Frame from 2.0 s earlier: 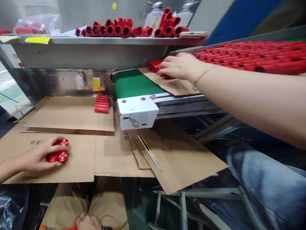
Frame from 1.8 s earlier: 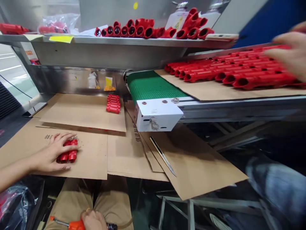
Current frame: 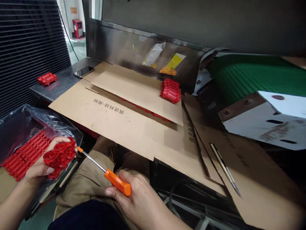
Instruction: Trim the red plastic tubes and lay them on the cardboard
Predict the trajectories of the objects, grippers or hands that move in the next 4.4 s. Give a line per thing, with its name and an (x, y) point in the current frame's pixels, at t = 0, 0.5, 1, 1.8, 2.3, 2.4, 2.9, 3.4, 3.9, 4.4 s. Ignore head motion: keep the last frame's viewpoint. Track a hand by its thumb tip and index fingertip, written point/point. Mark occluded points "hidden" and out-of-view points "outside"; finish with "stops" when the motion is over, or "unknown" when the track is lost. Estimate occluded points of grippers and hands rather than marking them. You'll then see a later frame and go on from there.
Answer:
bunch of red plastic tubes: (61, 157) (53, 150) (52, 151) hidden hidden hidden (101, 162) (92, 173) (93, 178) (89, 172)
orange-handled deburring tool: (106, 172) (101, 178) (97, 183) (138, 199) hidden hidden hidden hidden hidden hidden
left hand: (49, 170)/(66, 139) (43, 158)/(55, 128) (41, 158)/(53, 130) unknown
right hand: (105, 187)/(118, 193) (99, 194)/(112, 195) (96, 199)/(110, 198) (140, 208)/(141, 200) (152, 159)/(154, 159) unknown

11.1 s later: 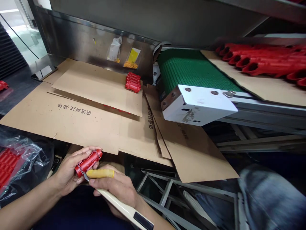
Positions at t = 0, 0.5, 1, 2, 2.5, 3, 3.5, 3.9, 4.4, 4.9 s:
cream-handled trimming knife: (120, 204) (138, 203) (124, 199) (131, 199) (133, 190) (139, 181) (135, 179) (135, 180) (137, 188) (115, 204)
red plastic tube: (89, 162) (89, 155) (88, 154) (87, 157) (89, 156) (88, 154) (89, 158) (89, 159) (88, 156) (87, 153)
left hand: (95, 150)/(100, 150) (90, 146)/(92, 140) (90, 155)/(80, 148) (85, 156)/(79, 149) (89, 155)/(82, 146) (88, 153)/(82, 145) (88, 156)/(86, 146) (88, 157)/(85, 147) (87, 154)/(83, 143) (86, 149)/(83, 142)
right hand: (94, 188)/(89, 184) (110, 194)/(106, 185) (105, 176)/(103, 166) (107, 179)/(106, 172) (108, 173)/(106, 169) (114, 171)/(111, 166) (110, 170)/(107, 166) (110, 171)/(106, 167) (110, 175)/(107, 170) (101, 179)/(97, 172)

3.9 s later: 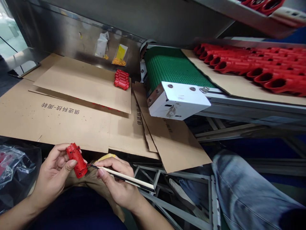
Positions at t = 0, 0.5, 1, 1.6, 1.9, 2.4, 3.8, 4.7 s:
cream-handled trimming knife: (123, 176) (124, 184) (104, 203) (116, 195) (116, 193) (119, 187) (114, 195) (117, 192)
red plastic tube: (77, 160) (75, 158) (75, 154) (74, 153) (74, 153) (76, 154) (72, 155) (73, 154)
left hand: (76, 158)/(73, 148) (74, 155)/(70, 144) (74, 150)/(70, 143) (72, 151)/(66, 144) (72, 153)/(66, 145) (74, 149)/(70, 144) (71, 154)/(65, 148) (71, 153)/(65, 146)
right hand: (98, 170)/(95, 167) (98, 174)/(95, 170) (90, 179)/(85, 173) (94, 177)/(91, 167) (94, 177)/(91, 168) (99, 165)/(95, 159) (94, 174)/(91, 167) (95, 176)/(91, 168)

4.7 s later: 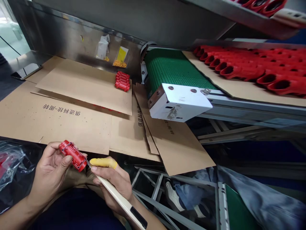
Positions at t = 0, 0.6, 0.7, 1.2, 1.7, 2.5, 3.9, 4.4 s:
cream-handled trimming knife: (117, 195) (110, 197) (109, 196) (110, 199) (111, 196) (121, 165) (106, 197) (106, 196)
red plastic tube: (73, 155) (79, 161) (79, 161) (79, 161) (79, 162) (82, 166) (79, 162) (80, 162)
left hand: (72, 155)/(66, 148) (79, 164)/(74, 157) (80, 164)/(75, 157) (79, 164)/(75, 158) (80, 164)/(76, 159) (80, 160)/(76, 145) (79, 160)/(76, 153) (79, 160)/(77, 154)
right hand: (95, 178)/(91, 170) (90, 175)/(86, 166) (89, 174)/(85, 166) (92, 175)/(87, 168) (91, 175)/(87, 168) (106, 157)/(101, 156) (90, 174)/(84, 164) (90, 174)/(83, 165)

